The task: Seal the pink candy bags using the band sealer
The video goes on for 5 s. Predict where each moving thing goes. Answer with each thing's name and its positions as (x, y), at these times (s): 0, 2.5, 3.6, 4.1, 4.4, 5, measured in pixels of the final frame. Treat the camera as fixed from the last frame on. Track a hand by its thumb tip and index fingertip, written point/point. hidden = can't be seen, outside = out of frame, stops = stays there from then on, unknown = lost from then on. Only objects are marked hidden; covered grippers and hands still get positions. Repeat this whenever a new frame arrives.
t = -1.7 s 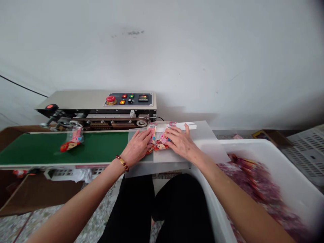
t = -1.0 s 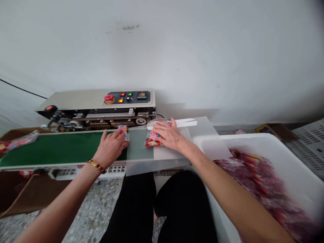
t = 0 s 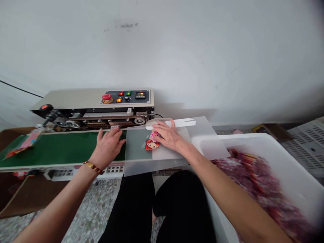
bunch of pink candy bags: hidden (242, 158) (213, 170) (178, 143) (177, 143) (169, 143)
left hand: (126, 139)/(127, 133) (161, 174)/(171, 165) (216, 167)/(206, 140) (168, 146)/(170, 133) (166, 145)/(166, 134) (153, 141)/(157, 133)
right hand: (153, 136)/(151, 134) (262, 162)/(247, 155) (223, 148)/(222, 146) (175, 126)/(171, 126) (172, 120)/(170, 116) (164, 132)/(159, 128)

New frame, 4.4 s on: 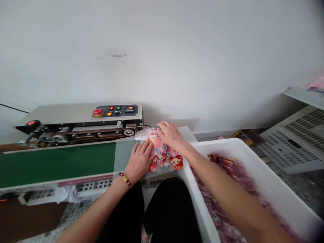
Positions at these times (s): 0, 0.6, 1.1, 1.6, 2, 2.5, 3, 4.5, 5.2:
bunch of pink candy bags: (163, 151) (156, 152) (160, 153) (163, 154) (162, 153) (165, 153) (166, 150) (166, 149) (169, 150)
pink candy bag: hidden (140, 150) (129, 151) (79, 157) (79, 157) (79, 157) hidden hidden hidden
pink candy bag: hidden hidden hidden hidden (136, 148) (136, 148) (108, 149) hidden hidden
pink candy bag: hidden hidden hidden hidden (144, 148) (145, 149) (139, 151) (7, 164) hidden
pink candy bag: hidden hidden hidden hidden hidden hidden hidden (106, 150) (32, 161)
pink candy bag: hidden hidden hidden hidden hidden hidden hidden (141, 149) (115, 152)
left hand: (153, 154)/(153, 143) (141, 151)/(145, 143) (130, 151)/(134, 145) (149, 150)/(151, 141) (140, 150)/(142, 142) (140, 150)/(144, 142) (120, 149)/(124, 143) (114, 151)/(117, 144) (118, 153)/(120, 144)
right hand: (158, 131)/(156, 127) (151, 142)/(147, 138) (152, 143)/(150, 142) (156, 142)/(153, 141) (149, 145)/(145, 141) (150, 146)/(149, 141) (139, 147)/(138, 144) (140, 148)/(139, 144) (141, 148)/(141, 146)

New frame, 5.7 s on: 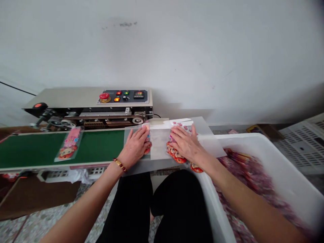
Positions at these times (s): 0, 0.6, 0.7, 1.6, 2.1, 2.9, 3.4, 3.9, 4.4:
bunch of pink candy bags: (181, 144) (172, 144) (166, 143) (160, 140) (160, 135) hidden hidden hidden hidden
pink candy bag: (145, 140) (89, 143) (89, 143) hidden hidden hidden hidden hidden hidden
pink candy bag: hidden hidden hidden (137, 141) (85, 143) (85, 143) hidden hidden hidden
pink candy bag: hidden hidden hidden hidden (154, 135) (143, 137) (91, 142) (91, 142) hidden
pink candy bag: hidden hidden hidden hidden hidden (157, 135) (152, 134) (131, 139) (79, 144)
pink candy bag: hidden (195, 149) (195, 149) (195, 149) (195, 149) (195, 149) (195, 149) (183, 153) (157, 142)
left hand: (147, 143)/(152, 133) (147, 143)/(150, 136) (154, 145)/(159, 137) (138, 139)/(140, 130) (157, 142)/(159, 131) (146, 143)/(146, 129) (146, 144)/(153, 134) (134, 143)/(137, 133) (157, 145)/(159, 133)
right hand: (172, 141)/(169, 136) (170, 140)/(171, 130) (163, 139)/(162, 131) (160, 140)/(157, 134) (166, 136)/(158, 131) (159, 140)/(157, 133) (156, 137)/(150, 132) (177, 142)/(171, 136) (174, 137)/(171, 135)

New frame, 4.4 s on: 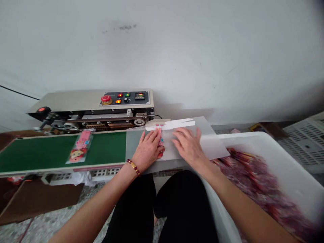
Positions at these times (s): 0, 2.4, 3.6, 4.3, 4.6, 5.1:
bunch of pink candy bags: hidden (269, 152) (181, 143) (170, 142) stops
pink candy bag: hidden hidden hidden (157, 138) (153, 141) (136, 142)
left hand: (159, 145)/(160, 133) (187, 173)/(205, 165) (182, 137)/(175, 129) (160, 143)/(161, 133) (154, 141)/(158, 133) (137, 142)/(141, 134)
right hand: (176, 138)/(172, 135) (281, 154)/(283, 157) (188, 129)/(181, 128) (169, 139)/(165, 131) (168, 136)/(166, 129) (156, 138)/(155, 134)

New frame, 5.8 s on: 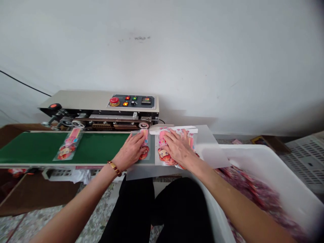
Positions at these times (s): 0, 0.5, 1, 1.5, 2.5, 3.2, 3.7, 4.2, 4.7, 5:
bunch of pink candy bags: (175, 147) (175, 148) (178, 147) (177, 147) (183, 149) (187, 146) (186, 147) (185, 147) (186, 147) (182, 147)
pink candy bag: (143, 144) (92, 144) (92, 144) hidden hidden hidden hidden hidden hidden hidden
pink candy bag: hidden (152, 145) (109, 144) (109, 144) hidden hidden hidden hidden hidden hidden
pink candy bag: hidden hidden (153, 145) (123, 142) (25, 143) hidden hidden hidden hidden hidden
pink candy bag: hidden hidden hidden (156, 147) (85, 143) hidden hidden hidden hidden hidden
pink candy bag: hidden hidden hidden hidden (151, 145) (87, 144) (87, 144) hidden hidden hidden
pink candy bag: hidden hidden hidden hidden hidden (166, 148) (160, 143) (161, 141) (157, 141) (149, 142)
left hand: (143, 147)/(146, 139) (154, 147)/(158, 138) (146, 145)/(151, 137) (129, 142)/(133, 137) (152, 146)/(156, 138) (156, 152)/(161, 146) (160, 152)/(166, 139) (161, 153)/(165, 139) (160, 149)/(162, 136) (151, 148)/(154, 136)
right hand: (163, 144)/(161, 138) (162, 141)/(159, 137) (154, 142)/(152, 136) (152, 143)/(151, 137) (172, 141)/(168, 137) (180, 146)/(176, 142) (182, 142)/(176, 138) (170, 131)/(163, 134) (184, 137)/(177, 134) (190, 150)/(184, 142)

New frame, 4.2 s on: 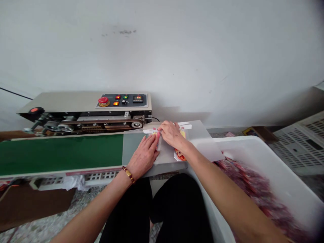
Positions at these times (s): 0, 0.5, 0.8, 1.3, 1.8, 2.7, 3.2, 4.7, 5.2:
bunch of pink candy bags: (180, 144) (181, 143) (178, 143) (151, 142) hidden hidden hidden hidden hidden
pink candy bag: (155, 140) (151, 140) (143, 142) (99, 147) (45, 151) hidden hidden hidden hidden
pink candy bag: hidden hidden hidden hidden (144, 142) (146, 143) (119, 143) hidden hidden
pink candy bag: hidden hidden hidden hidden (156, 142) (157, 143) (150, 144) hidden hidden
left hand: (157, 151)/(160, 137) (155, 147)/(157, 134) (146, 147)/(148, 134) (125, 144)/(128, 136) (144, 148)/(147, 138) (149, 149)/(149, 137) (121, 146)/(123, 137) unknown
right hand: (164, 129)/(158, 132) (179, 134)/(172, 131) (186, 146)/(180, 138) (156, 141)/(150, 136) (164, 139)/(158, 135) (154, 131)/(148, 129) (155, 142)/(149, 136) (249, 173)/(244, 163) (248, 175)/(242, 168)

